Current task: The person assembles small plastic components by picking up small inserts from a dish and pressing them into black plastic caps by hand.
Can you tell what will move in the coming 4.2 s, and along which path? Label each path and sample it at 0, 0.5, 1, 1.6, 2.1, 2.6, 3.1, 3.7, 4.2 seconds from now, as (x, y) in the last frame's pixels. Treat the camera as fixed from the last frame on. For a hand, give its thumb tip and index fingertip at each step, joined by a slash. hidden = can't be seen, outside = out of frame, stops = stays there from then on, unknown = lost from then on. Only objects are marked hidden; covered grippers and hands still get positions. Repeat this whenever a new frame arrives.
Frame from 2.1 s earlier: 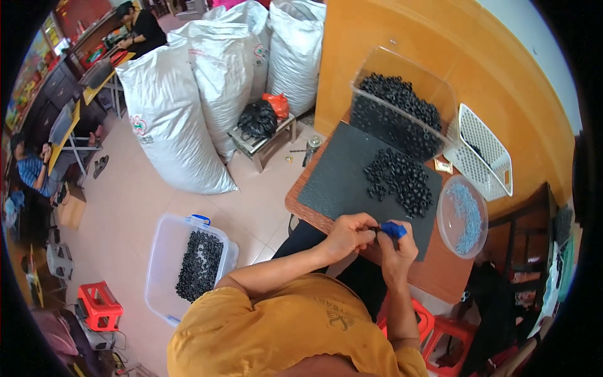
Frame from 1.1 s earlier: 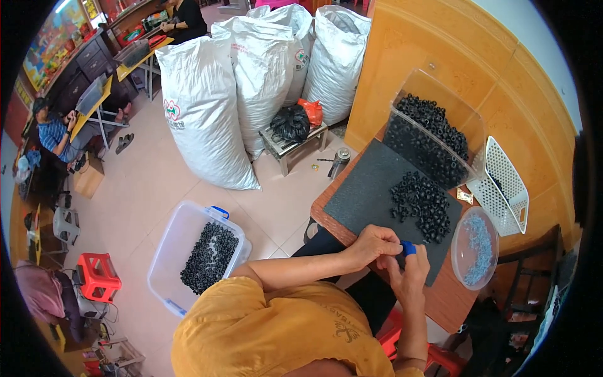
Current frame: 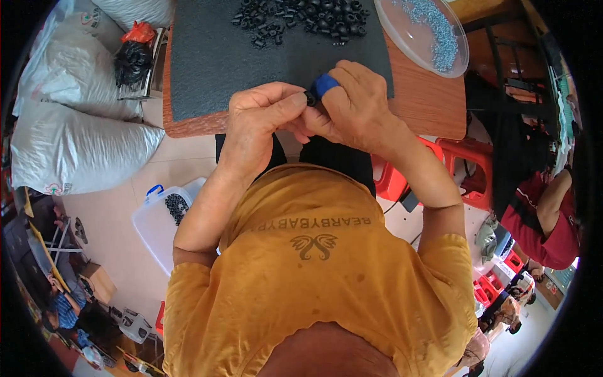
small black plastic cap: (310, 97) (317, 98) (312, 69) (308, 83) (299, 86) (298, 73) (301, 67) (305, 60) (302, 58)
left hand: (299, 95)/(311, 97) (306, 91)/(318, 96) (299, 63)/(312, 64) (298, 72)/(309, 82) (290, 74)/(301, 84) (292, 72)/(298, 72) (290, 66)/(296, 70) (297, 56)/(305, 53) (300, 57)/(308, 57)
right hand: (313, 106)/(333, 103) (316, 106)/(339, 107) (308, 79)/(335, 81) (309, 96)/(337, 96) (312, 106)/(328, 100) (307, 96)/(321, 93) (308, 84)/(309, 84) (314, 60)/(317, 65) (316, 54)/(320, 54)

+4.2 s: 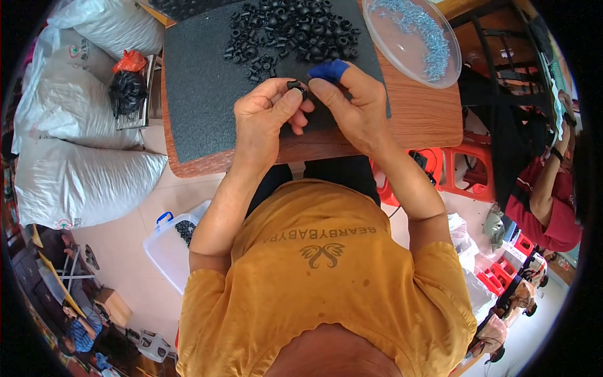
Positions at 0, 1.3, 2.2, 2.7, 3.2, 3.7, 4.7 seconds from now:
small black plastic cap: (298, 90) (291, 85) (289, 95) (301, 104) (301, 101) (302, 104) (305, 106)
left hand: (296, 89)/(304, 86) (281, 79)/(297, 80) (282, 94)/(288, 88) (300, 106)/(303, 93) (301, 107)/(301, 93) (306, 111)/(303, 98) (307, 113)/(306, 99)
right hand: (311, 86)/(315, 85) (307, 107)/(313, 97) (302, 116)/(308, 108) (315, 92)/(312, 92) (315, 92)/(311, 92) (316, 97)/(318, 93) (316, 111)/(320, 100)

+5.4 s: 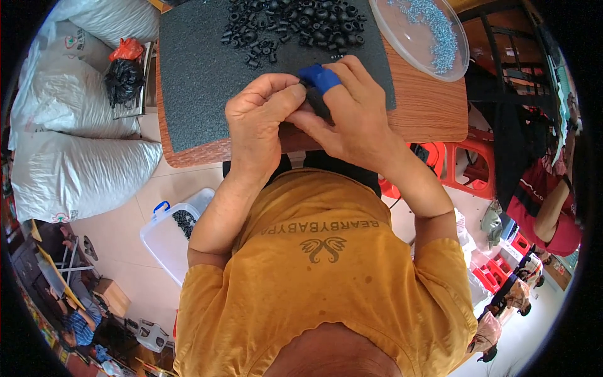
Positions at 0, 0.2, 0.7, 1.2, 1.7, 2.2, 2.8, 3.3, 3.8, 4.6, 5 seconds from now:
small black plastic cap: (304, 85) (301, 83) (309, 94) (304, 97) (309, 94) hidden hidden hidden hidden hidden hidden
small black plastic cap: hidden hidden hidden hidden hidden hidden hidden (313, 62) (306, 72) (303, 95) (298, 90)
left hand: (296, 87)/(299, 83) (294, 84)/(298, 81) (294, 86)/(306, 90) (295, 92)/(310, 102) (295, 90)/(308, 104) (301, 70)/(302, 58) (323, 37)/(330, 26) (307, 58)/(309, 52) (307, 82)/(303, 58) (306, 100)/(302, 84) (300, 91)/(296, 80)
right hand: (300, 109)/(314, 84) (300, 107)/(317, 92) (306, 107)/(327, 101) (304, 113)/(322, 106) (307, 101)/(335, 102) outside outside/(398, 1) (326, 69)/(333, 60) (320, 81)/(323, 72) (314, 100)/(314, 94) (344, 64)/(347, 54)

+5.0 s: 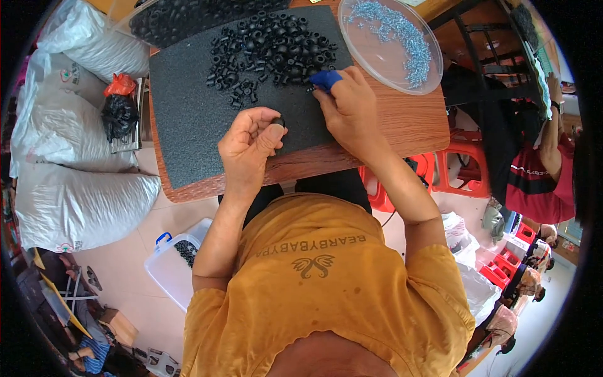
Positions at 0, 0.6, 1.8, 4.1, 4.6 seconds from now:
small black plastic cap: (278, 123) (276, 121) (274, 111) (285, 114) (281, 118)
left hand: (279, 125)/(276, 114) (277, 124)/(276, 109) (270, 114)/(276, 105) (279, 115)/(285, 109) (273, 119)/(281, 107)
right hand: (319, 93)/(319, 84) (301, 111)/(307, 98) (287, 118)/(289, 106) unknown

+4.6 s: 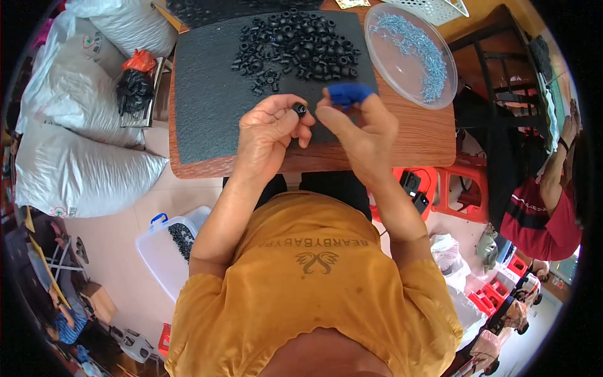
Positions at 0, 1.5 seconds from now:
right hand: (322, 112)/(329, 95) (283, 84)/(287, 79)

